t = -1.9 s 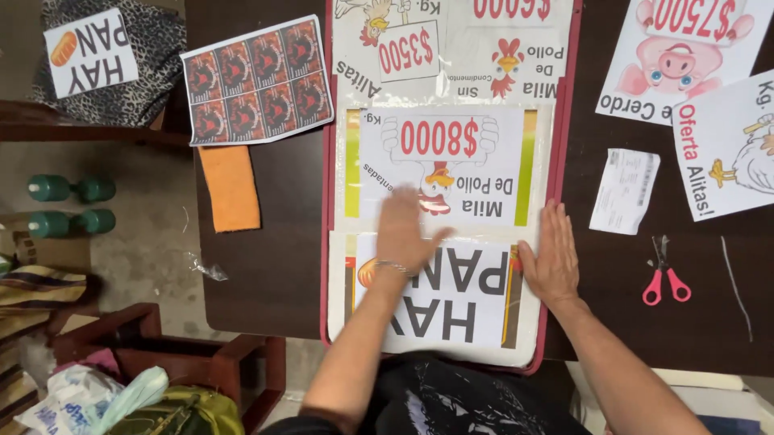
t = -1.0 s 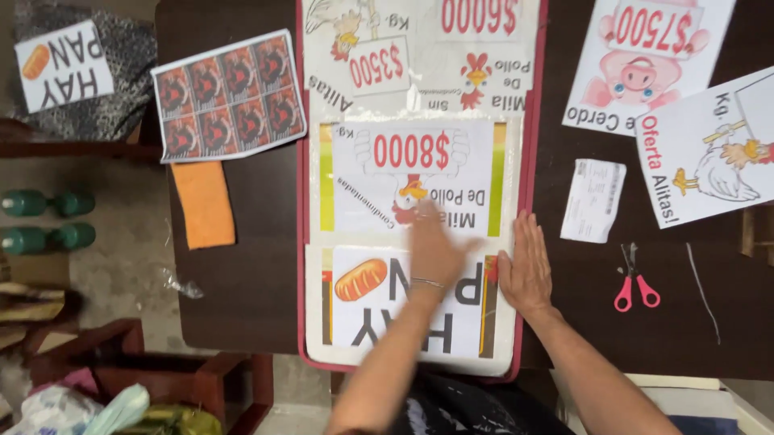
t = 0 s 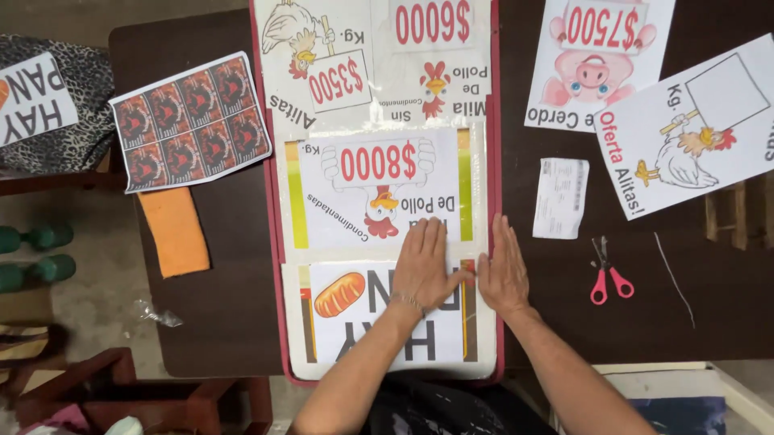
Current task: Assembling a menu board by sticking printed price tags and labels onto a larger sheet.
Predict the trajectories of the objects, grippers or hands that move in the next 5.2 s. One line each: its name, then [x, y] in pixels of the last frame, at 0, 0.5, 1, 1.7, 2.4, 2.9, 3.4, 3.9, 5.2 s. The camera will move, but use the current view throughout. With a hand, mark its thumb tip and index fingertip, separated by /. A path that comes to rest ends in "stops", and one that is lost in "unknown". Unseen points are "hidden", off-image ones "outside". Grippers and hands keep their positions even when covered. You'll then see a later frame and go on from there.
folded orange cloth: [174, 232] [174, 232] [174, 232] [174, 232] [184, 228] [178, 317] [369, 216] [296, 231] [484, 213]
left hand: [479, 275]/[442, 227] [496, 269]/[469, 225] [505, 297]/[475, 244] [498, 278]/[466, 228] [182, 234]/[137, 249] [242, 311]/[228, 305] [385, 239]/[394, 213] [308, 214]/[318, 211] [472, 229]/[482, 213]
right hand: [484, 254]/[495, 221] [489, 255]/[496, 223] [490, 253]/[502, 224] [489, 254]/[503, 224] [488, 253]/[503, 221] [486, 255]/[501, 225] [483, 254]/[495, 223] [480, 253]/[492, 222] [500, 255]/[510, 224]

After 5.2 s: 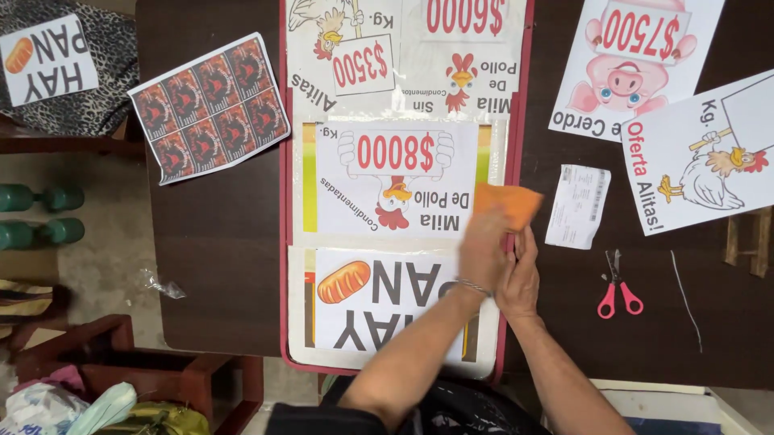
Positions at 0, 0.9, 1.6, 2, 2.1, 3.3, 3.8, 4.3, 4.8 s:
folded orange cloth: [503, 211] [504, 210] [259, 294] [233, 244] stops
crumpled clear tape scrap: [163, 285] [163, 285] [163, 285] [163, 285] [163, 285] outside outside hidden hidden
left hand: [488, 227]/[501, 211] [503, 205]/[509, 193] [267, 277]/[259, 271] [238, 293]/[225, 282] [242, 315]/[240, 309] outside outside [164, 395]/[146, 350] [256, 422]/[246, 328]
right hand: [514, 256]/[529, 226] [531, 250]/[552, 227] [509, 281]/[516, 258] [422, 344]/[422, 323] [412, 354]/[409, 336] [148, 335]/[158, 310] [93, 283]/[93, 272] [243, 274]/[231, 272] [279, 312]/[212, 282]

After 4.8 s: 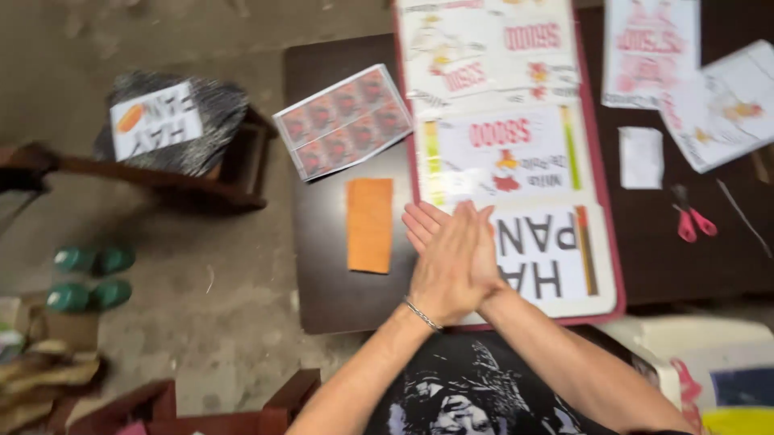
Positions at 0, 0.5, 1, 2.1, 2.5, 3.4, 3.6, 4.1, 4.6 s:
pink-handled scissors: [689, 214] [689, 214] [689, 214] [679, 231] [669, 241] [596, 272] [556, 280] [535, 300] [528, 306]
left hand: [505, 280]/[480, 214] [610, 226]/[575, 177] [673, 263]/[677, 248] [693, 237]/[670, 215] [689, 248]/[673, 253] [619, 272]/[613, 263] [574, 282]/[568, 272] [549, 298]/[547, 297] [542, 308]/[537, 308]
right hand: [494, 207]/[421, 207] [654, 217]/[585, 201] [727, 240]/[646, 226] [681, 242]/[674, 235] [732, 241]/[760, 211] [693, 250]/[695, 232] [712, 238]/[730, 217] [713, 208]/[722, 188] [655, 175]/[633, 151]

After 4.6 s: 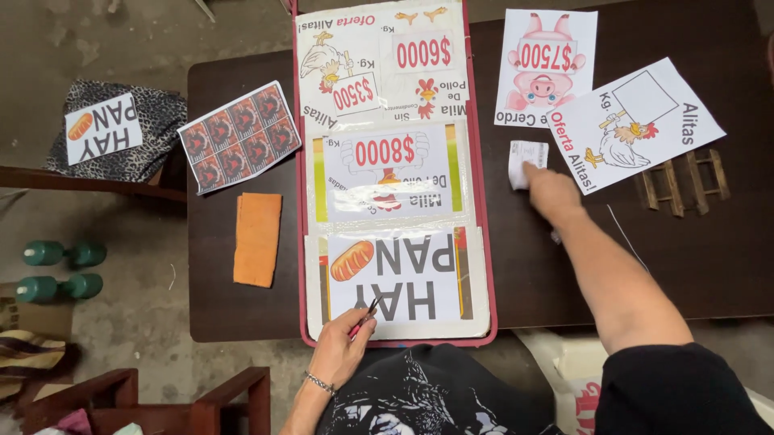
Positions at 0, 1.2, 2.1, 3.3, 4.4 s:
pink-handled scissors: [364, 318] [426, 231] [370, 275] [236, 376] [245, 318]
small $8000 paper price tag: [527, 164] [513, 236] [706, 236] hidden hidden
left hand: [372, 320]/[378, 320] [460, 237]/[451, 236] [389, 268]/[392, 281] [244, 369]/[249, 367] [57, 347]/[58, 353]
right hand: [545, 188]/[527, 161] [525, 245]/[521, 230] [669, 269]/[640, 271] [260, 377]/[275, 383] [252, 327]/[268, 341]

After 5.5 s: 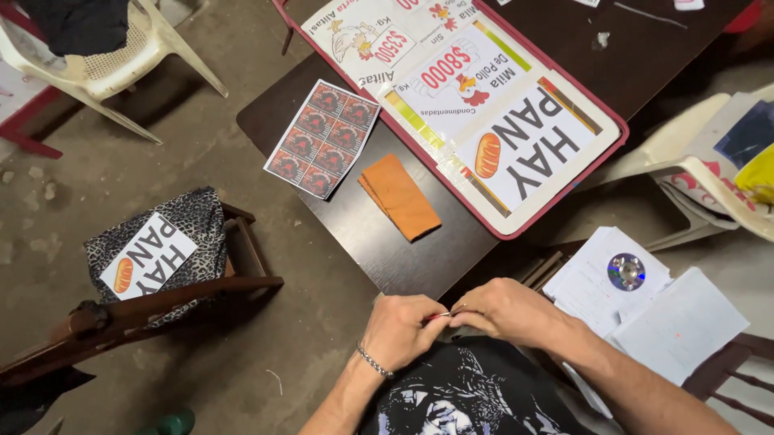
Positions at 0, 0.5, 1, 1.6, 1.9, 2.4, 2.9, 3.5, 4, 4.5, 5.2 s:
pink-handled scissors: [443, 315] [463, 337] [330, 387] [490, 324] [515, 340] [528, 401] [395, 291] [409, 237] hidden hidden [444, 187]
small $8000 paper price tag: [689, 4] [689, 4] [689, 4] [689, 4] [689, 4] [689, 4] [689, 4] [689, 4] [689, 4] outside [631, 12]
left hand: [447, 314]/[446, 319] [489, 332]/[495, 342] [344, 355]/[364, 393] [496, 328]/[488, 333] [523, 348]/[505, 356] [503, 373]/[507, 399] [409, 297]/[398, 265] [418, 246]/[402, 229] unknown
right hand: [451, 326]/[452, 318] [496, 345]/[510, 349] [594, 326]/[616, 338] [516, 335]/[508, 306] [533, 353]/[543, 349] [575, 406]/[613, 395] [620, 291]/[635, 300] [581, 214]/[566, 209] [642, 43]/[658, 34] [688, 1]/outside [662, 23]/[669, 10]

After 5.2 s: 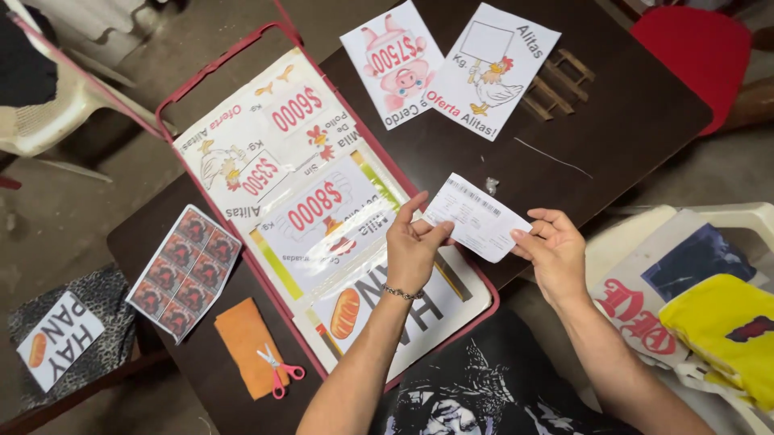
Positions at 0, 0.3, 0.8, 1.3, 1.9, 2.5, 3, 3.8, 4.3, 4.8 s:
small $8000 paper price tag: [478, 217] [444, 231] [439, 231] [431, 232] [432, 242] [416, 242] [445, 236] [456, 176] stops
small strip of clear tape: hidden hidden hidden hidden hidden hidden [494, 264] [487, 249] [453, 260] [412, 248]
left hand: [448, 226]/[425, 197] [433, 242]/[405, 205] [433, 251]/[429, 220] [427, 263]/[425, 234] [423, 269]/[415, 239] [412, 266]/[406, 237] [434, 255]/[438, 254] [490, 247]/[487, 248] [449, 264]/[453, 265] [403, 255]/[404, 255]
right hand: [516, 231]/[530, 211] [464, 233]/[471, 223] [442, 241]/[447, 230] [440, 251]/[441, 238] [438, 258]/[437, 246] [441, 267]/[437, 256] [491, 268]/[486, 260] [492, 256]/[477, 231] [461, 261]/[459, 262] [421, 251]/[419, 249]

